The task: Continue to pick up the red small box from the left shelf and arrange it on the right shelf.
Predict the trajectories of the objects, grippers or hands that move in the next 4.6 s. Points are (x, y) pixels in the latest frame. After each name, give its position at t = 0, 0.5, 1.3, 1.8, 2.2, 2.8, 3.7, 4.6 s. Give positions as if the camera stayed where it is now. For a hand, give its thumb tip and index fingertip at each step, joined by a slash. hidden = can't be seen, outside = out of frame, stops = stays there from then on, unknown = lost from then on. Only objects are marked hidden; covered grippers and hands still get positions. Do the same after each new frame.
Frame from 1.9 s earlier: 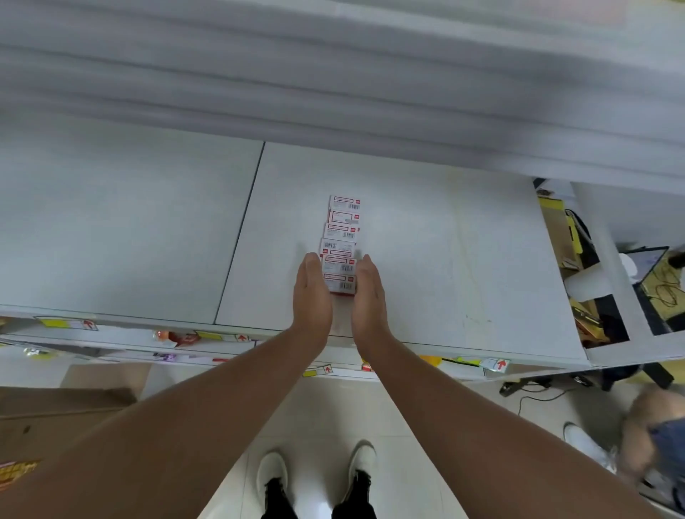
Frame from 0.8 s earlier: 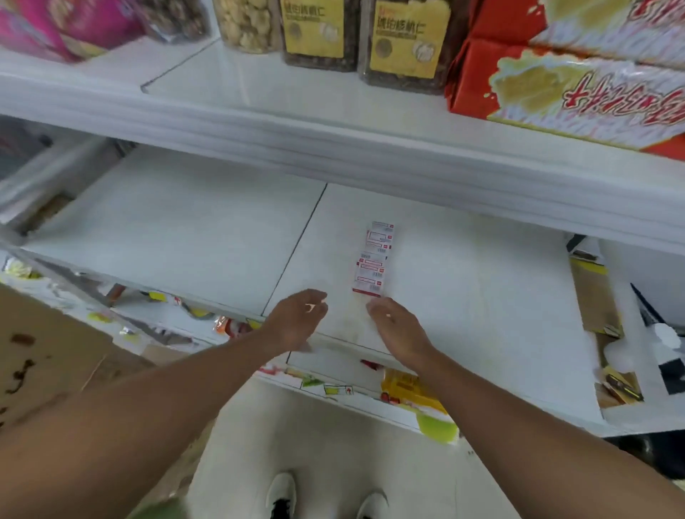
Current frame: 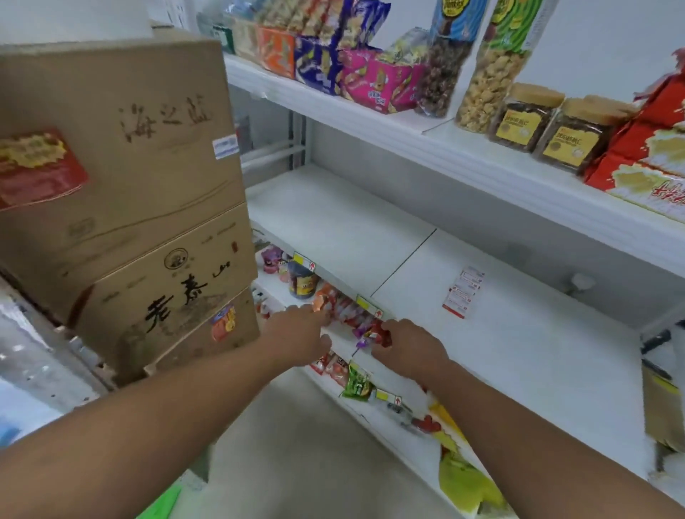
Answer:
left hand: (329, 333)/(321, 320) (204, 421)/(204, 410) outside outside outside outside outside outside
right hand: (374, 345)/(381, 336) (262, 414)/(275, 375) outside outside outside outside outside outside

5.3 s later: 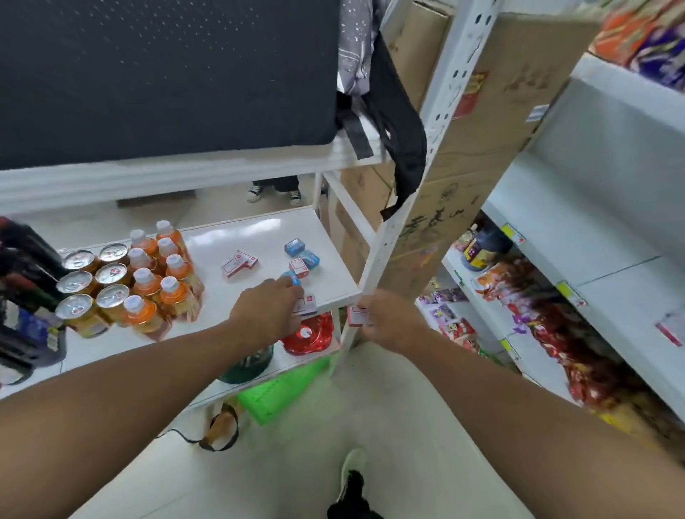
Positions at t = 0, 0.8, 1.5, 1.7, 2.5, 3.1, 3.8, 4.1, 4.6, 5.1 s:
small red and white box: (305, 305) (498, 338) (671, 392) (677, 378) (656, 340) outside stops
small red and white box: (359, 316) (583, 384) outside outside outside outside outside outside stops
row of small red and white boxes: (674, 325) (674, 325) (674, 325) (674, 325) (674, 325) (674, 325) (674, 325) (674, 325) (674, 325) outside
left hand: (303, 317)/(301, 294) (503, 354)/(503, 334) (670, 400)/(676, 384) (673, 383)/(681, 370) (650, 338)/(663, 336) outside (670, 336)/(679, 333) (647, 324)/(658, 324) (666, 326)/(668, 320) outside
right hand: (365, 327)/(364, 315) (596, 399)/(593, 379) outside outside outside outside outside outside outside outside

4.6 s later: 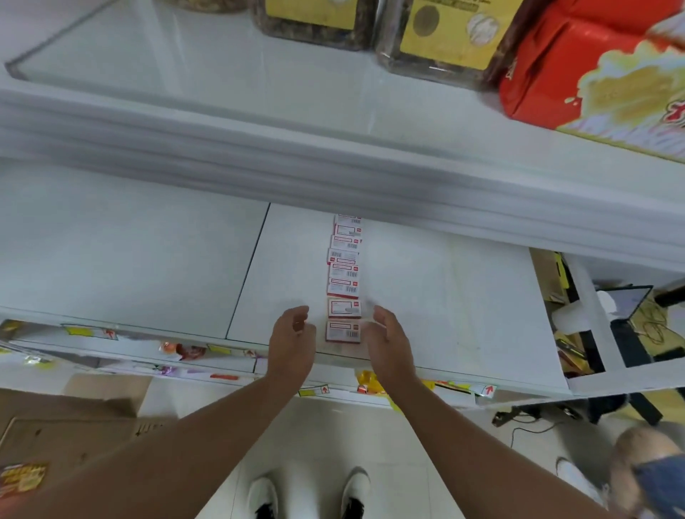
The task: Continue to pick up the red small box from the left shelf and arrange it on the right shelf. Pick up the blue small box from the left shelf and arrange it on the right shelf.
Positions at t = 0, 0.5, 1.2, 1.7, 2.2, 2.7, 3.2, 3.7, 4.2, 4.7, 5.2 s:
small red and white box: (344, 307) (348, 305) (342, 283) (342, 274) stops
small red and white box: (344, 331) (347, 324) (344, 299) (341, 289) stops
row of small red and white boxes: (345, 255) (345, 253) (346, 237) (346, 229) stops
left hand: (309, 326)/(307, 308) (330, 302)/(346, 295) (328, 273)/(342, 268) (313, 272)/(319, 270) (285, 334)/(286, 306) (288, 382)/(266, 341) outside outside unknown
right hand: (369, 325)/(367, 310) (359, 316)/(363, 296) (356, 283)/(349, 271) (358, 281)/(354, 274) (338, 338)/(349, 317) (349, 380)/(352, 329) outside/(317, 464) outside unknown

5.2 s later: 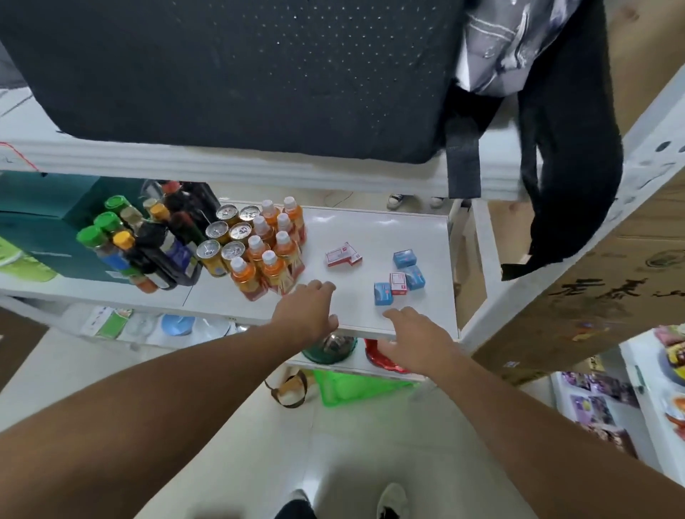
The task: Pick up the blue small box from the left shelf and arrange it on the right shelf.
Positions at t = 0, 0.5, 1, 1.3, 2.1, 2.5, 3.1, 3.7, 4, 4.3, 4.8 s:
small red and white box: (337, 256) (337, 256) (343, 257) (332, 274) (321, 288) (342, 284) (465, 378) outside outside outside outside
small red and white box: (353, 256) (353, 256) (353, 256) (355, 253) (370, 291) (403, 316) (539, 459) outside outside outside outside
left hand: (335, 314)/(331, 285) (334, 274)/(332, 254) (335, 260)/(334, 254) (324, 274)/(328, 267) (314, 291)/(317, 280) (328, 286)/(339, 276) (457, 390)/(471, 374) outside outside outside outside
right hand: (376, 339)/(383, 313) (352, 306)/(362, 288) (358, 280)/(363, 269) (357, 259)/(361, 249) (359, 288)/(366, 279) (384, 315)/(394, 303) (525, 472)/(544, 465) outside outside outside outside

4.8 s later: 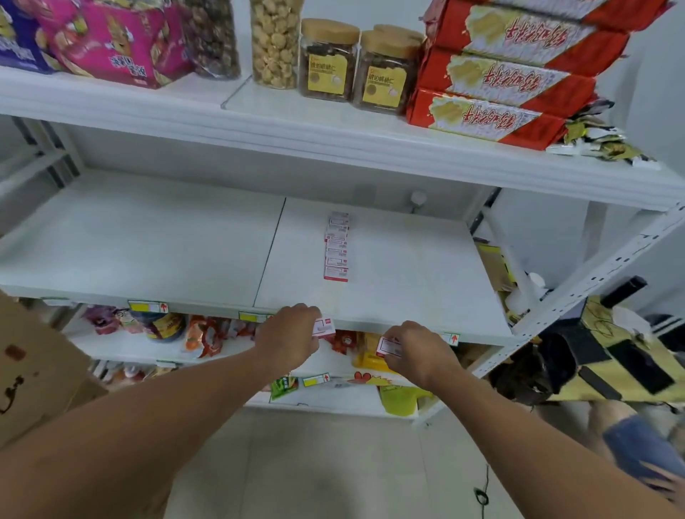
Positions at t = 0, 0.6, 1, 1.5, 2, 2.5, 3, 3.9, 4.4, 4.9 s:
small red and white box: (322, 327) (346, 289) (340, 282) (336, 278) stops
small red and white box: (390, 346) (395, 304) (376, 312) (334, 301) (334, 288) (338, 285) stops
left hand: (313, 338)/(317, 326) (335, 298)/(339, 284) (334, 292)/(335, 277) (305, 300)/(313, 291) (317, 289)/(317, 280) (328, 267)/(328, 267) (322, 272)/(330, 270) (286, 317)/(269, 305) (224, 418)/(203, 394) outside
right hand: (386, 356)/(383, 342) (397, 308)/(393, 298) (377, 317)/(373, 306) (335, 305)/(330, 293) (352, 288)/(347, 278) (348, 275)/(343, 266) (352, 271)/(346, 268) (324, 312)/(325, 287) (287, 410)/(289, 369) outside

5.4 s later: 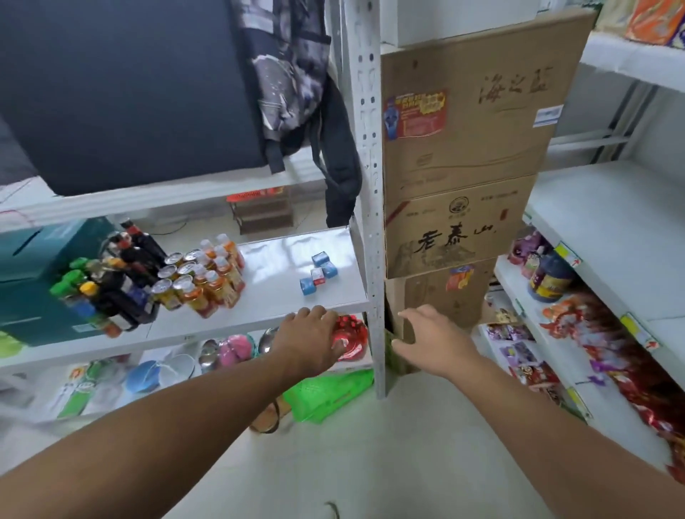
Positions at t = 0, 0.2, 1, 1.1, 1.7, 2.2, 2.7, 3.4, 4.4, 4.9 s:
small red and white box: (318, 276) (318, 276) (318, 276) (318, 276) (318, 276) (318, 276) (317, 279) (331, 291) (390, 337) (551, 421)
small blue box: (307, 286) (307, 286) (307, 286) (307, 286) (307, 286) (306, 284) (281, 292) (278, 290) (338, 309) (459, 354)
left hand: (345, 339)/(334, 313) (320, 341)/(310, 314) (273, 296)/(264, 284) (276, 289)/(268, 280) (308, 280)/(291, 281) (303, 285)/(296, 282) (278, 291)/(273, 287) (276, 288)/(272, 278) (324, 314)/(332, 300) (443, 362)/(458, 346)
right hand: (390, 341)/(398, 318) (361, 337)/(369, 316) (296, 303)/(308, 292) (300, 296)/(310, 284) (322, 287)/(325, 280) (317, 277)/(322, 270) (307, 279)/(315, 270) (331, 290)/(325, 277) (381, 344)/(379, 327) (540, 438)/(545, 403)

